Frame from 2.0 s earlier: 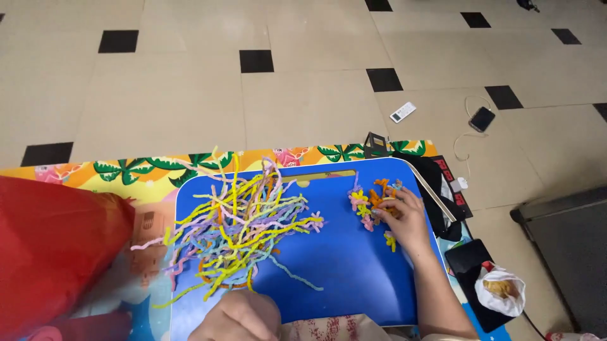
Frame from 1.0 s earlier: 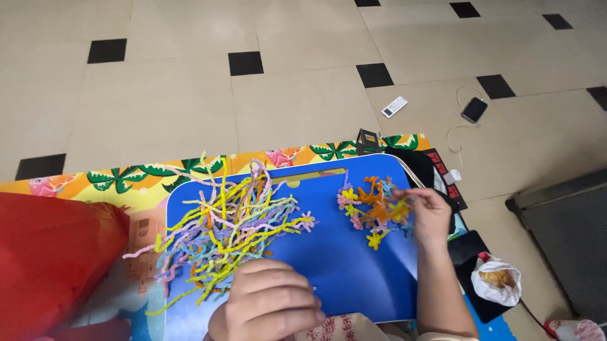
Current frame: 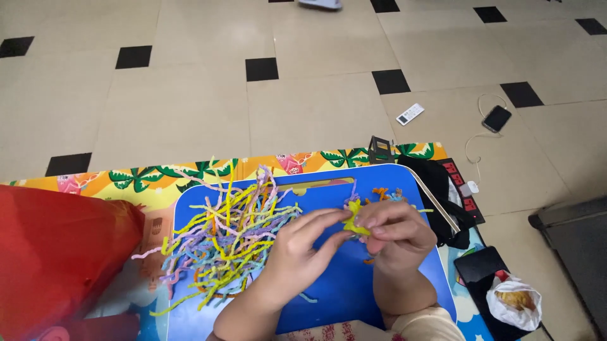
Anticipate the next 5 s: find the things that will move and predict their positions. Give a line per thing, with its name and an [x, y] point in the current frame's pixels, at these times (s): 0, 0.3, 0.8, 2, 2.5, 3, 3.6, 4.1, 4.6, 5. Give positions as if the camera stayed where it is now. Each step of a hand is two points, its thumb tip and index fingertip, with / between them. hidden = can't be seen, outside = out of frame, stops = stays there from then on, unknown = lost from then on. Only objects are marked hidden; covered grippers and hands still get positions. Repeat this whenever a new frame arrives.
yellow pipe cleaner: [356, 222] [348, 215] [334, 201] [336, 214] [340, 221] [339, 222] [338, 217] [335, 222] [333, 217] [337, 220]
left hand: [347, 238]/[346, 214] [335, 230]/[336, 215] [329, 224]/[329, 212] [339, 235]/[330, 215] [325, 228]/[330, 216] [330, 229]/[328, 218] [334, 230]/[330, 216] [329, 232]/[328, 220] [325, 229]/[322, 217] [327, 230]/[324, 216]
right hand: [371, 250]/[377, 237] [366, 238]/[380, 228] [345, 220]/[343, 207] [343, 219]/[341, 205] [342, 228]/[342, 207] [352, 225]/[343, 213] [347, 226]/[343, 218] [351, 224]/[347, 217] [354, 222]/[352, 214] [355, 224]/[353, 217]

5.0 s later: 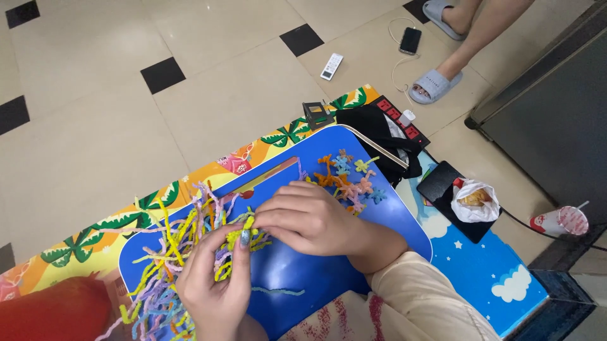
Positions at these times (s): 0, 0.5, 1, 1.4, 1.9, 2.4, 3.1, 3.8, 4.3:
yellow pipe cleaner: [247, 230] [243, 232] [246, 232] [247, 236] [254, 238] [242, 234] [245, 241] [265, 233] [240, 215]
left hand: [243, 242]/[234, 229] [242, 246]/[233, 233] [241, 243]/[231, 233] [247, 246]/[235, 238] [253, 247]/[244, 240] [244, 242]/[236, 235] [242, 244]/[236, 235] [260, 246]/[249, 236] [229, 215]/[226, 208]
right hand: [265, 228]/[257, 224] [264, 231]/[255, 225] [263, 236]/[252, 220] [263, 242]/[261, 231] [267, 241]/[263, 231] [257, 248]/[253, 251] [268, 233]/[259, 231] [274, 234]/[267, 224] [257, 233]/[251, 236]

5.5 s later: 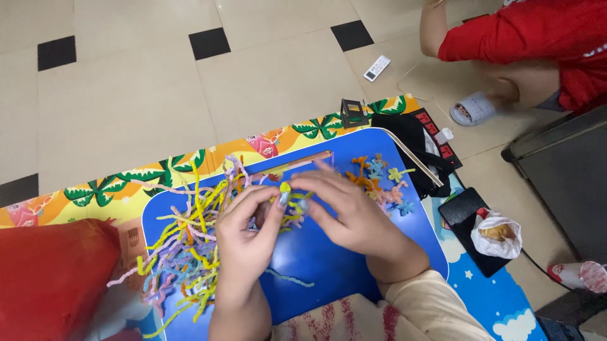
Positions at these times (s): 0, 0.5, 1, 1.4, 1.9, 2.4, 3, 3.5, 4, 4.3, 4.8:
yellow pipe cleaner: [286, 191] [295, 206] [272, 225] [291, 200] [272, 209] [295, 196] [262, 203] [263, 206] [269, 190] [277, 199] [290, 216]
left hand: [283, 206]/[283, 197] [285, 213]/[284, 204] [265, 217]/[262, 207] [278, 224]/[274, 215] [245, 213]/[238, 211] [276, 208]/[275, 207] [242, 198]/[248, 195] [211, 210]/[191, 201] [239, 198]/[243, 180] [252, 197]/[252, 191] [272, 206]/[280, 211]
right hand: [312, 206]/[293, 183] [300, 215]/[297, 202] [289, 230]/[287, 226] [307, 195]/[304, 186] [309, 210]/[296, 204] [315, 175]/[304, 171] [290, 214]/[272, 211] [296, 207]/[277, 202] [306, 200]/[287, 194] [305, 202]/[289, 198] [303, 213]/[288, 213]

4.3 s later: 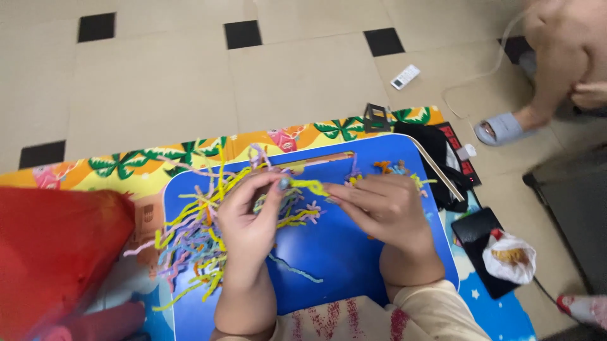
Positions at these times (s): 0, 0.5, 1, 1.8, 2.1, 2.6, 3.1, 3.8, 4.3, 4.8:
yellow pipe cleaner: [308, 186] [321, 203] [327, 198] [315, 212] [337, 208] [348, 223] [328, 220] [339, 235] [341, 223] [370, 207]
left hand: [283, 181]/[284, 175] [305, 191]/[311, 197] [314, 196]/[315, 189] [267, 200]/[265, 204] [312, 205]/[311, 195] [328, 211]/[323, 203] [331, 220]/[321, 216] [341, 236]/[339, 231] [318, 219]/[324, 211] [332, 230]/[331, 220]
right hand: [335, 192]/[321, 186] [331, 203]/[316, 201] [340, 206]/[336, 197] [557, 88]/[594, 38] [554, 70]/[601, 23] [332, 224]/[326, 191] [335, 226]/[331, 215] [352, 224]/[353, 212] [339, 236]/[345, 200] [373, 210]/[376, 200]

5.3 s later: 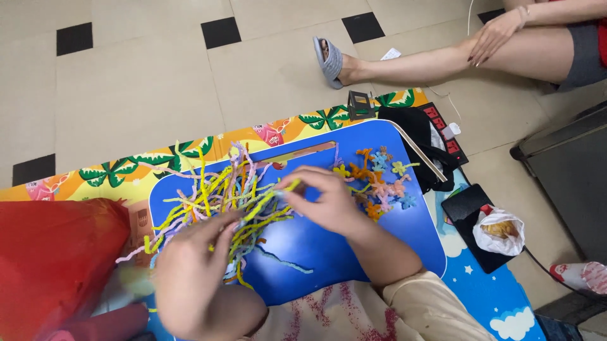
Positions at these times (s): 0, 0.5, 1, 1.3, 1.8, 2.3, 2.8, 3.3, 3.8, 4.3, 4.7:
yellow pipe cleaner: [266, 201] [245, 211] [245, 211] [245, 211] hidden hidden hidden hidden hidden hidden hidden
orange pipe cleaner flower: [360, 172] [360, 172] [360, 172] [357, 173] [362, 170] [365, 139] [353, 155] [334, 207] stops
light blue pipe cleaner flower: [379, 162] [379, 162] hidden hidden hidden [361, 131] hidden hidden hidden hidden hidden
left hand: [236, 233]/[234, 215] [299, 266]/[287, 207] [299, 260]/[295, 209] [302, 262]/[296, 212] [309, 261]/[304, 213] [317, 259]/[312, 215] [313, 228]/[305, 194] [301, 278]/[319, 240] outside outside outside
right hand: [285, 197]/[279, 188] [274, 202]/[267, 180] [358, 170]/[353, 144] [362, 169]/[353, 163] [364, 169]/[355, 157] [386, 141]/[380, 139] [378, 153]/[371, 147] [364, 170]/[352, 155] [278, 212]/[270, 207] [263, 225]/[245, 217] [265, 224]/[257, 218]

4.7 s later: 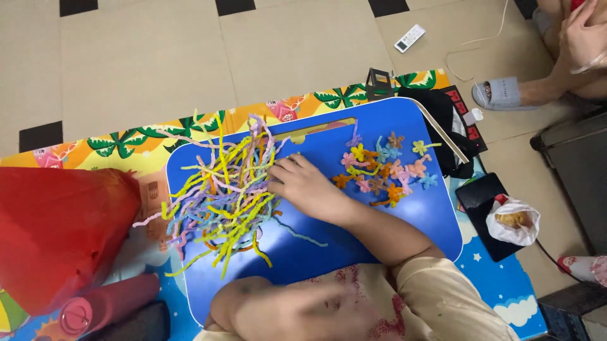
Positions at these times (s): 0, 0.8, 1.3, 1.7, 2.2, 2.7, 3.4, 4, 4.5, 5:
yellow pipe cleaner: [254, 204] [279, 188] [345, 175] [333, 172] [320, 205] [325, 206] [316, 203] [303, 202] [318, 191] [308, 189]
left hand: [320, 320]/[343, 319] [348, 263]/[345, 227] [306, 212]/[309, 195] [293, 203]/[293, 194] [307, 214]/[313, 200] [316, 218]/[316, 207] [304, 209]/[304, 195] [297, 197]/[297, 194] [299, 186]/[300, 185] [296, 179]/[300, 180]
right hand: [279, 192]/[272, 186] [318, 187]/[309, 176] [376, 164]/[378, 157] [342, 164]/[345, 141] [329, 199]/[327, 190] [334, 194]/[332, 193] [330, 198]/[328, 195] [313, 196]/[308, 194] [310, 195]/[317, 184] [317, 185]/[316, 180]

